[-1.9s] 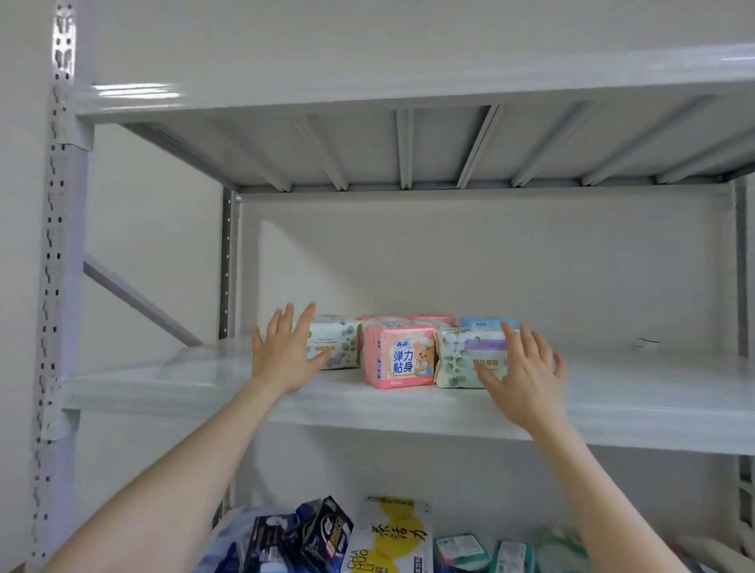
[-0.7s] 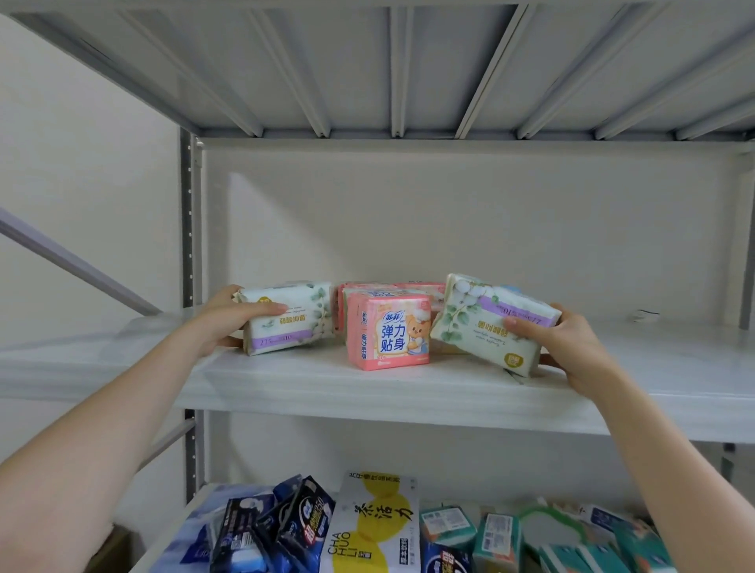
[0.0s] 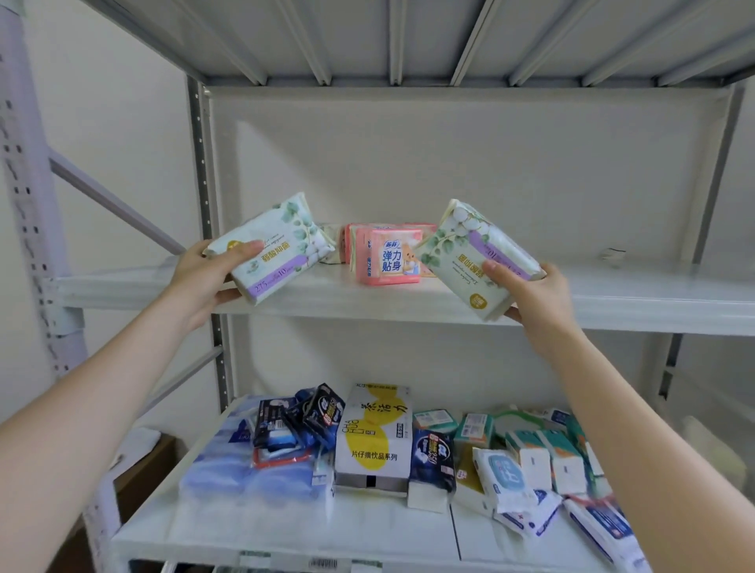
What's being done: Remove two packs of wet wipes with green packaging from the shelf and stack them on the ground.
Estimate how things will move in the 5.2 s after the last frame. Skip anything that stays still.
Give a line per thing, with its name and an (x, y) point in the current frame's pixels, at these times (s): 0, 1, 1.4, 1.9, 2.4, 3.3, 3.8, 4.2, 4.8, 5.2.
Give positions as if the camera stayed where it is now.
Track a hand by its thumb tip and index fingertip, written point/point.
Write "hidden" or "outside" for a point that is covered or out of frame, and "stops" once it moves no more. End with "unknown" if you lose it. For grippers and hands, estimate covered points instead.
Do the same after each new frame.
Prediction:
green wipes pack: (271, 248) outside outside outside outside outside outside outside outside outside
green wipes pack: (478, 260) outside outside outside outside outside outside outside outside outside
left hand: (263, 245)/(248, 244) outside outside outside outside outside outside outside outside outside
right hand: (483, 264)/(506, 261) outside outside outside outside outside outside outside outside outside

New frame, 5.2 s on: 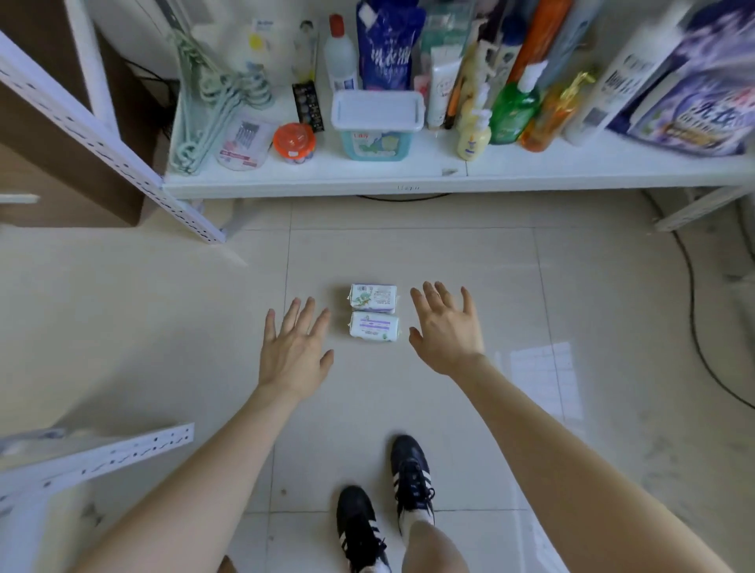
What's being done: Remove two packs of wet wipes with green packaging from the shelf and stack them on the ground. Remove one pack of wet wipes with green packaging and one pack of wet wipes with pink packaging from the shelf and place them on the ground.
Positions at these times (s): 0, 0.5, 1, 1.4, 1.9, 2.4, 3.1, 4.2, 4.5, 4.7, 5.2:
left hand: (330, 342)/(323, 302) (254, 155)/(221, 17) unknown
right hand: (411, 324)/(418, 284) (456, 110)/outside unknown

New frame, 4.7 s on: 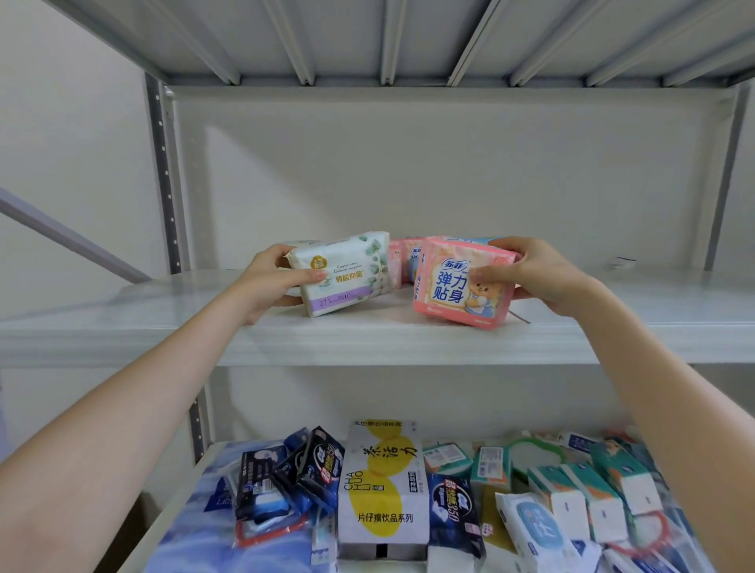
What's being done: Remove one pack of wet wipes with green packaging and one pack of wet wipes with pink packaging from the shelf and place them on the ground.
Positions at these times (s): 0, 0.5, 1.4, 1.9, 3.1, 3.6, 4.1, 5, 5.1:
green wipes pack: (342, 273) (334, 277) outside outside outside outside outside outside outside
pink wipes pack with bear: (465, 281) (492, 294) outside outside outside outside outside outside outside
left hand: (323, 276)/(309, 254) (310, 293)/(291, 273) outside outside outside outside outside outside outside
right hand: (468, 280)/(474, 258) (498, 303)/(516, 276) outside outside outside outside outside outside outside

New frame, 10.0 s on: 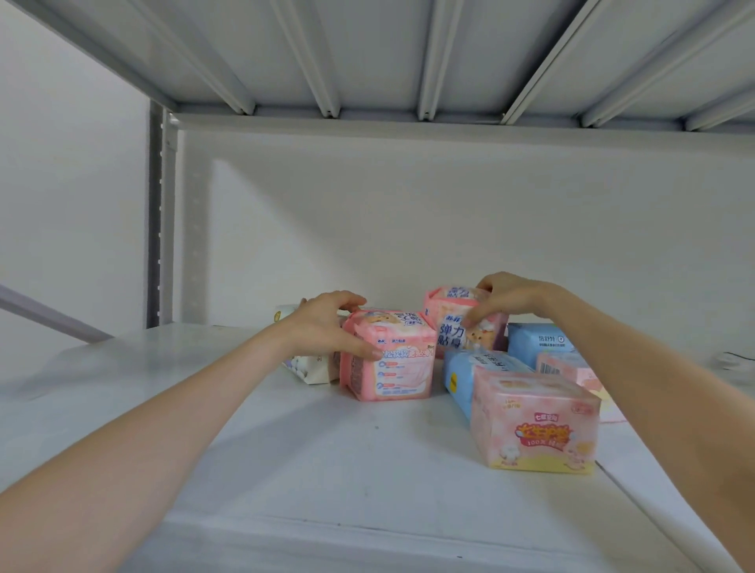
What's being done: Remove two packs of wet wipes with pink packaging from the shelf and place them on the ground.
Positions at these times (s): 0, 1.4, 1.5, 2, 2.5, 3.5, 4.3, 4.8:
pink wipes pack with bear: (390, 354) (359, 482) (347, 560) hidden hidden hidden hidden hidden
pink wipes pack with bear: (464, 321) (752, 331) outside hidden hidden hidden hidden hidden
left hand: (381, 354)/(368, 304) (337, 505)/(317, 349) outside/(305, 375) unknown
right hand: (460, 328)/(478, 310) outside/(735, 294) outside unknown

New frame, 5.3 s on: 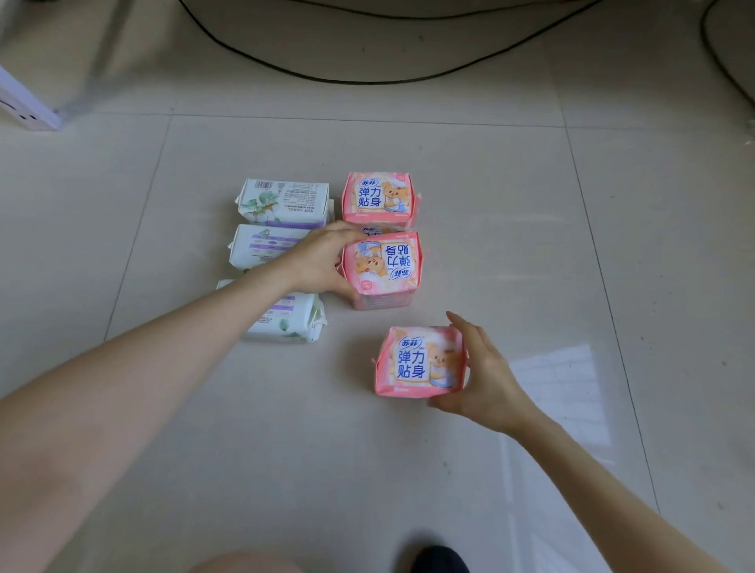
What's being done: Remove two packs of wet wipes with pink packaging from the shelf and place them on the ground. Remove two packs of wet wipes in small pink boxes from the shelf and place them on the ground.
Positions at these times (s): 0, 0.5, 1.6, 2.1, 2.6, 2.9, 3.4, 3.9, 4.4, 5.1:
pink wipes pack with bear: (383, 268) (383, 261) (401, 22) (401, 22) (401, 22) hidden hidden hidden hidden hidden
pink wipes pack with bear: (421, 362) (385, 330) (384, 304) (384, 304) (384, 304) hidden hidden hidden hidden hidden
left hand: (362, 305)/(372, 241) (358, 291)/(366, 232) (241, 319)/(262, 227) unknown
right hand: (427, 405)/(444, 316) (389, 365)/(431, 281) (434, 381)/(457, 270) unknown

